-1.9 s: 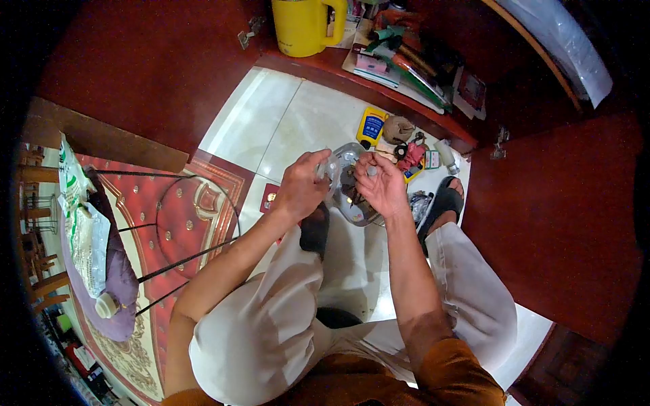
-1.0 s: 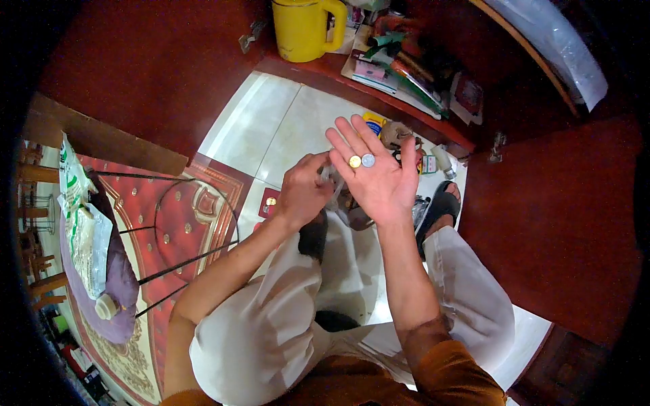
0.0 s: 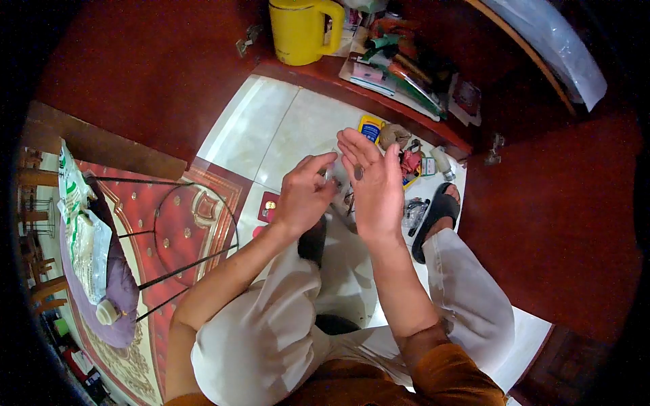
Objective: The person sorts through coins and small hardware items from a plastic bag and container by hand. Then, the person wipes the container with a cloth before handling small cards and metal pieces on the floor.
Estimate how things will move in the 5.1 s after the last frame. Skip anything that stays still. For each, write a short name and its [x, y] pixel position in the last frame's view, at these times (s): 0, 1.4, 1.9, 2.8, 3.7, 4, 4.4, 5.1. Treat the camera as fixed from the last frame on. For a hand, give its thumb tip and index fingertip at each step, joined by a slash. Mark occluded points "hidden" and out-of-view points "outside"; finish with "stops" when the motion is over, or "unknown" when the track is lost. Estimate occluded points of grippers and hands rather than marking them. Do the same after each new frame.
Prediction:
small clear zip bag: [334, 180] [329, 183] [325, 180] [324, 180] [328, 188] [325, 187] [321, 182] [323, 181]
left hand: [329, 184]/[333, 158] [320, 190]/[329, 161] [316, 188]/[323, 161] [316, 192]/[327, 162] [324, 192]/[331, 166] [321, 190]/[327, 164] [311, 187]/[318, 173] [312, 188]/[321, 175]
right hand: [398, 144]/[349, 132] [350, 215]/[348, 206] [354, 206]/[353, 202] [361, 199]/[357, 195] [336, 177]/[336, 171] [359, 176]/[360, 171] [365, 197]/[362, 195] [352, 194]/[348, 182]

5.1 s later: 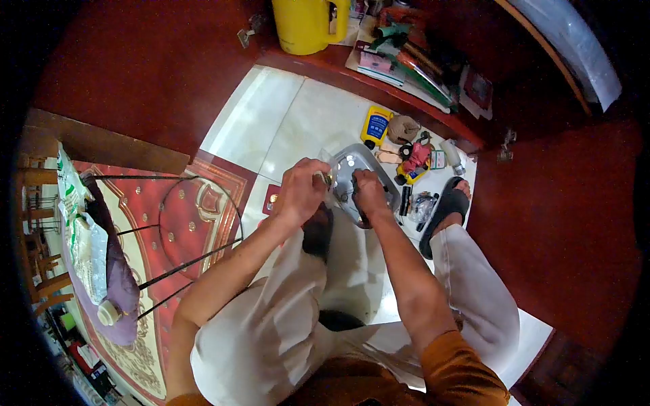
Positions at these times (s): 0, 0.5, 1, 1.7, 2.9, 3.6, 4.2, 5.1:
small clear zip bag: [328, 176] [331, 181] [331, 173] [330, 174] [318, 162] [326, 169] [325, 170] [323, 165]
small bunch of mixed coins: hidden [361, 173] [358, 157] hidden hidden hidden hidden hidden
left hand: [316, 183]/[326, 169] [322, 187]/[331, 169] [324, 176]/[331, 160] [327, 178]/[328, 153] [312, 172]/[314, 147] [316, 176]/[319, 153] [320, 180]/[323, 156] [315, 177]/[316, 149]
right hand: [359, 187]/[355, 175] [372, 174]/[366, 162] [371, 161]/[355, 137] [342, 179]/[336, 152] [356, 181]/[355, 170] [393, 150]/[362, 142] [407, 140]/[357, 128] [339, 186]/[332, 173]

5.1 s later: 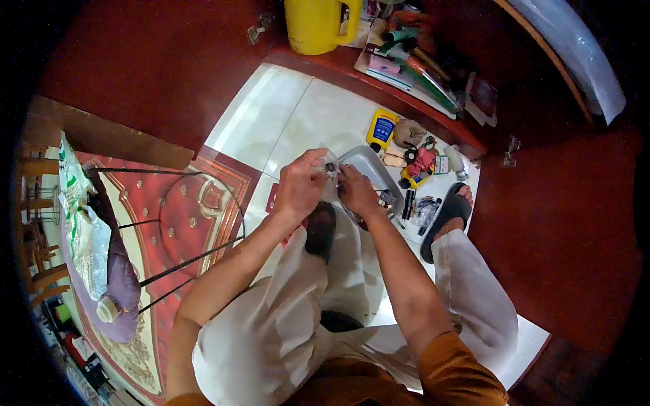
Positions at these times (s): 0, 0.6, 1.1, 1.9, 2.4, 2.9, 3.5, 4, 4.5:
small clear zip bag: [330, 166] [332, 166] [347, 161] [360, 182] [358, 184] [349, 181] [328, 174] [318, 179] [340, 184]
single silver coin: hidden hidden hidden [378, 171] [374, 185] hidden hidden hidden hidden
left hand: [322, 178]/[324, 150] [326, 166]/[331, 148] [338, 161]/[345, 148] [354, 181]/[362, 166] [354, 181]/[359, 160] [344, 173]/[349, 155] [319, 168]/[324, 152] [307, 182]/[312, 163] [329, 175]/[336, 164]
right hand: [344, 187]/[338, 175] [341, 191]/[337, 178] [362, 190]/[359, 181] [418, 165]/[380, 152] [415, 170]/[374, 150] [407, 169]/[390, 165] [347, 201]/[333, 189] [354, 208]/[346, 199] [387, 184]/[381, 174]

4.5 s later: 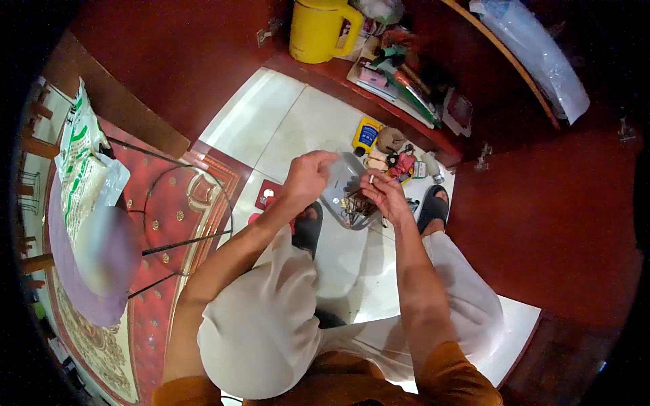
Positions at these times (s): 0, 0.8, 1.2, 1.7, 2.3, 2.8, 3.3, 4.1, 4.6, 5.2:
small clear zip bag: [334, 175] [338, 179] [342, 177] [321, 167] [326, 154] [331, 165] [336, 179] [330, 184] stops
small shiny metal cylinder: [372, 180] [358, 160] [355, 167] hidden hidden hidden hidden hidden hidden hidden
left hand: [325, 166]/[332, 157] [331, 176]/[337, 164] [335, 178]/[339, 163] [315, 159]/[322, 143] [310, 157]/[320, 141] [321, 167]/[329, 153] [329, 179]/[335, 164] [324, 177]/[330, 178] stops
right hand: [373, 180]/[368, 172] [363, 168]/[358, 150] [354, 176]/[354, 161] [361, 174]/[358, 169] [325, 196]/[320, 191] [331, 201]/[328, 195] [363, 173]/[364, 173] [352, 207]/[347, 195] [358, 196]/[360, 185] [378, 203]/[387, 201]

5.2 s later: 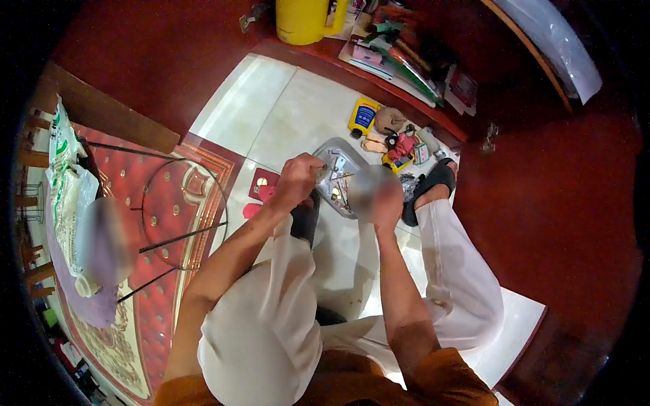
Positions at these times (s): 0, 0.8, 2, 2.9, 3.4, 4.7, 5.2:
grey plastic container: [345, 180] [381, 171] outside [327, 367] [316, 343] [305, 349] [305, 349]
small clear zip bag: [321, 175] [350, 162] outside [341, 304] [334, 283] [357, 260] [349, 268]
small red and grey part: hidden hidden hidden hidden hidden [365, 353] [369, 367]
left hand: [315, 167]/[321, 163] [347, 164]/[358, 153] unknown
right hand: [375, 188]/[386, 186] [395, 205]/[392, 201] [491, 393]/[493, 372] [397, 321]/[393, 306] [384, 304]/[388, 279] [422, 303]/[420, 294] [381, 309]/[388, 298]

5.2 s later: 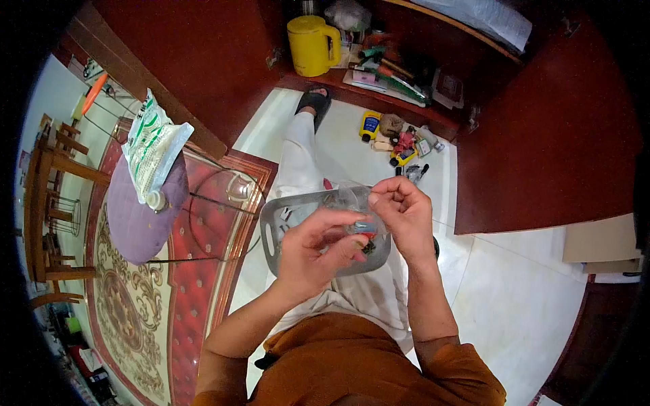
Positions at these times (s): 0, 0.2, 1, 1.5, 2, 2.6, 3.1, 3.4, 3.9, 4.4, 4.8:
small clear zip bag: [355, 200] [366, 201] [356, 207] [356, 207] [356, 207] [356, 207] [387, 211] [360, 208] [354, 199] [355, 204] [355, 204]
small red and grey part: [363, 227] [360, 207] hidden hidden hidden hidden hidden hidden hidden hidden hidden
left hand: [359, 240]/[358, 220] [355, 216]/[351, 202] [405, 394]/[431, 387] [328, 272]/[339, 258] [304, 232]/[308, 224] [311, 232]/[305, 229] [370, 217]/[365, 210] [339, 201]/[345, 193] [313, 245]/[312, 228] [302, 235]/[304, 226] [307, 231]/[308, 221]
right hand: [372, 198]/[375, 191] [376, 190]/[378, 187] [419, 191]/[419, 187] [351, 264]/[340, 245] [344, 254]/[339, 239] [386, 221]/[390, 206] [371, 243]/[367, 235] [375, 221]/[370, 210] [389, 219]/[387, 206] [339, 255]/[345, 241] [339, 255]/[339, 243]

